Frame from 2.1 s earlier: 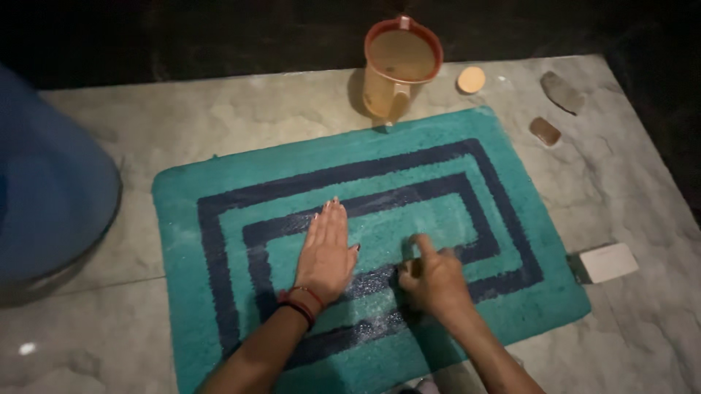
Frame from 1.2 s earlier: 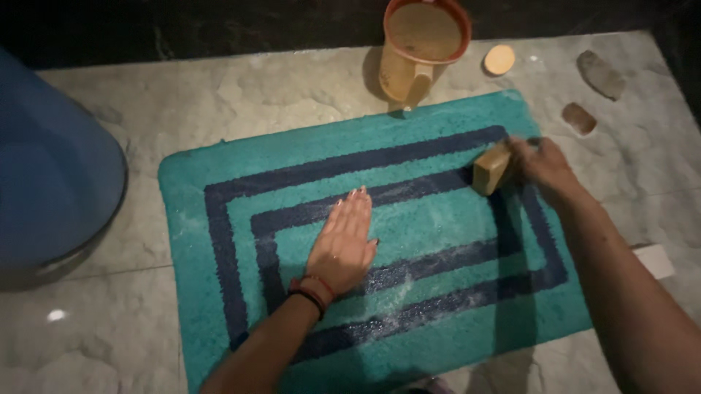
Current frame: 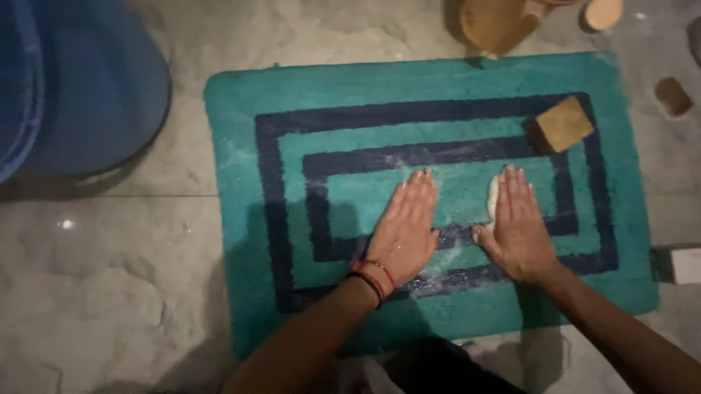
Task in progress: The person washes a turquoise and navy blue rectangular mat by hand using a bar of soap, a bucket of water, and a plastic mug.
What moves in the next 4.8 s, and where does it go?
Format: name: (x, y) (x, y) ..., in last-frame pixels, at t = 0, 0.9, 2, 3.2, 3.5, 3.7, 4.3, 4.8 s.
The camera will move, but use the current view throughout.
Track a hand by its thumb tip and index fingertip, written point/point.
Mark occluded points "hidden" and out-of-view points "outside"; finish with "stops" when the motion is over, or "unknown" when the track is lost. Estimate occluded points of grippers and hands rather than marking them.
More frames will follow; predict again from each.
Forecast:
left hand: (438, 230)/(431, 181) (359, 232)/(346, 188) (252, 234)/(221, 192) (232, 270)/(197, 232) (298, 252)/(274, 211) (359, 248)/(334, 202) (498, 267)/(511, 218) (483, 265)/(511, 234)
right hand: (474, 227)/(505, 176) (358, 236)/(357, 179) (258, 233)/(234, 179) (253, 276)/(222, 238) (313, 267)/(293, 228) (373, 270)/(355, 222) (542, 262)/(552, 207) (592, 283)/(613, 229)

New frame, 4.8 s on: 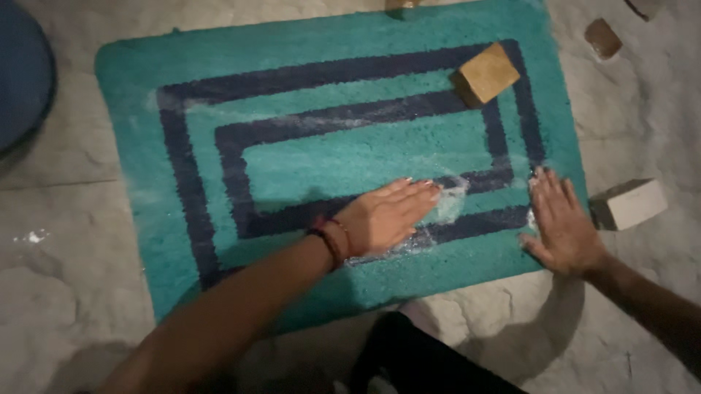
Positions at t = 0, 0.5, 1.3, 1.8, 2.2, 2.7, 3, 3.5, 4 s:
left hand: (411, 231)/(435, 197) (382, 239)/(404, 198) (312, 222)/(331, 180) (278, 233)/(290, 189) (264, 246)/(270, 195) (199, 229)/(193, 217) (177, 236)/(173, 217) (164, 214)/(158, 170) (144, 200)/(135, 157)
right hand: (520, 237)/(537, 181) (465, 257)/(475, 200) (378, 289)/(370, 221) (330, 311)/(307, 239) (299, 324)/(272, 248) (236, 351)/(205, 272) (211, 360)/(170, 286) (144, 373)/(116, 313) (163, 264)/(148, 206)

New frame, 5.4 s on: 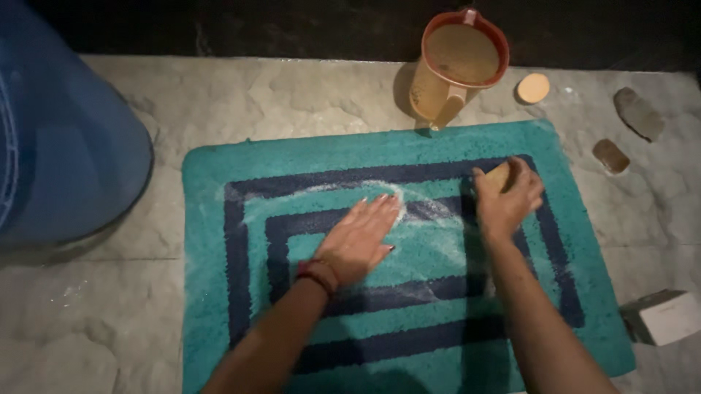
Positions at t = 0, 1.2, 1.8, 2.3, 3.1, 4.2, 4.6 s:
tan block of soap: (498, 178) (482, 239) (379, 260) (441, 231) (409, 166) (307, 150) (346, 169)
left hand: (392, 249)/(397, 206) (374, 251)/(375, 205) (320, 217)/(322, 179) (288, 209)/(273, 174) (284, 211)/(263, 174) (273, 207)/(241, 180) (281, 204)/(274, 164)
right hand: (476, 172)/(514, 159) (455, 230)/(483, 213) (347, 284)/(359, 245) (417, 220)/(449, 210) (386, 172)/(411, 146) (298, 157)/(310, 128) (334, 187)/(339, 161)

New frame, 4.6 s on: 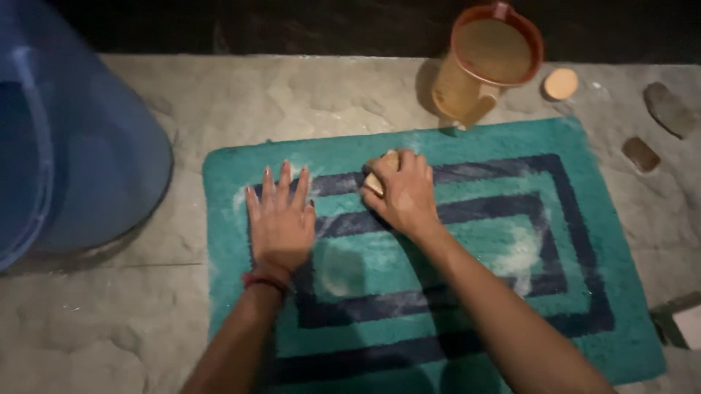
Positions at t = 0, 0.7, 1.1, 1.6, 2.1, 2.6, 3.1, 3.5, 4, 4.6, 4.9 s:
tan block of soap: (382, 175) (536, 158) (558, 204) (517, 301) (605, 269) outside stops
white scrub brush: (683, 325) (683, 325) (683, 325) (683, 325) (683, 325) outside (599, 239) (485, 245) (616, 217) (416, 218) (536, 181)
left hand: (310, 209)/(303, 169) (338, 167)/(311, 126) (390, 196)/(378, 150) (459, 227)/(456, 178) (476, 260)/(486, 209) (482, 258)/(489, 210) (467, 255)/(483, 213) (427, 232)/(438, 195) (373, 214)/(378, 175) (358, 206)/(366, 175) (358, 207)/(365, 176)
right hand: (364, 193)/(370, 166) (512, 159)/(538, 142) (541, 197)/(572, 187) (499, 313)/(517, 285) (587, 289)/(596, 251) (699, 288)/outside (576, 245)/(619, 223) (466, 254)/(469, 224) (571, 204)/(586, 195) (399, 227)/(394, 213) (506, 184)/(515, 169)

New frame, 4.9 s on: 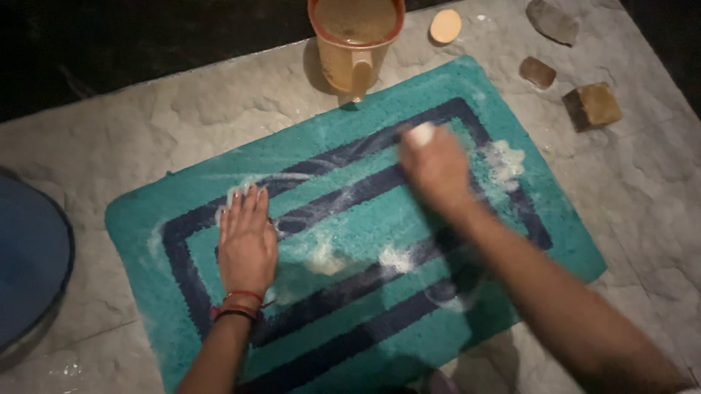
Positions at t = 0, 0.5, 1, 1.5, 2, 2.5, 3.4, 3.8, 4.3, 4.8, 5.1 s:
white scrub brush: (423, 140) (342, 163) (351, 149) (438, 117) (415, 180) (344, 205) (143, 191) (157, 182) (199, 169) (46, 246) (12, 331)
left hand: (266, 224)/(262, 190) (259, 230)/(252, 192) (253, 231)/(246, 192) (255, 240)/(251, 196) (202, 261)/(234, 224) (212, 267)/(224, 230) (144, 252)/(126, 217) (137, 252)/(120, 216) (121, 246)/(117, 214) (128, 253)/(107, 222) (106, 239)/(107, 223)
right hand: (402, 150)/(406, 133) (331, 174)/(332, 165) (340, 163)/(339, 144) (416, 129)/(424, 109) (406, 192)/(408, 167) (372, 211)/(355, 171) (197, 192)/(201, 152) (214, 191)/(206, 153) (232, 172)/(240, 130) (142, 238)/(126, 193) (137, 307)/(105, 271)

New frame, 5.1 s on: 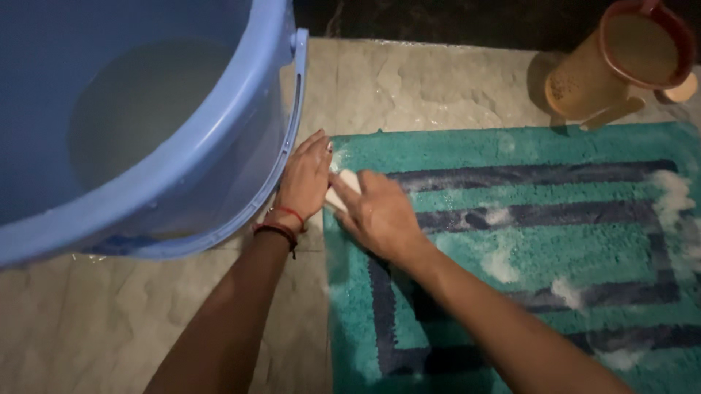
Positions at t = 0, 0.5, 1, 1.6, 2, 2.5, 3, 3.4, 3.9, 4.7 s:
white scrub brush: (344, 192) (342, 213) (353, 252) (414, 219) (456, 220) (447, 284) (550, 277) (467, 329) (495, 336) (665, 316)
left hand: (325, 151)/(325, 138) (321, 160)/(327, 140) (341, 174)/(330, 131) (347, 175)/(326, 137) (383, 202)/(381, 160) (415, 219)/(426, 182) (436, 243)/(457, 208) (435, 244)/(455, 207) (441, 248)/(458, 207) (444, 257)/(463, 210)
right hand: (339, 215)/(333, 176) (337, 237)/(320, 207) (352, 277)/(329, 248) (404, 242)/(398, 211) (439, 240)/(445, 206) (436, 307)/(426, 278) (529, 294)/(537, 260) (449, 349)/(448, 320) (484, 361)/(473, 328) (645, 336)/(652, 300)

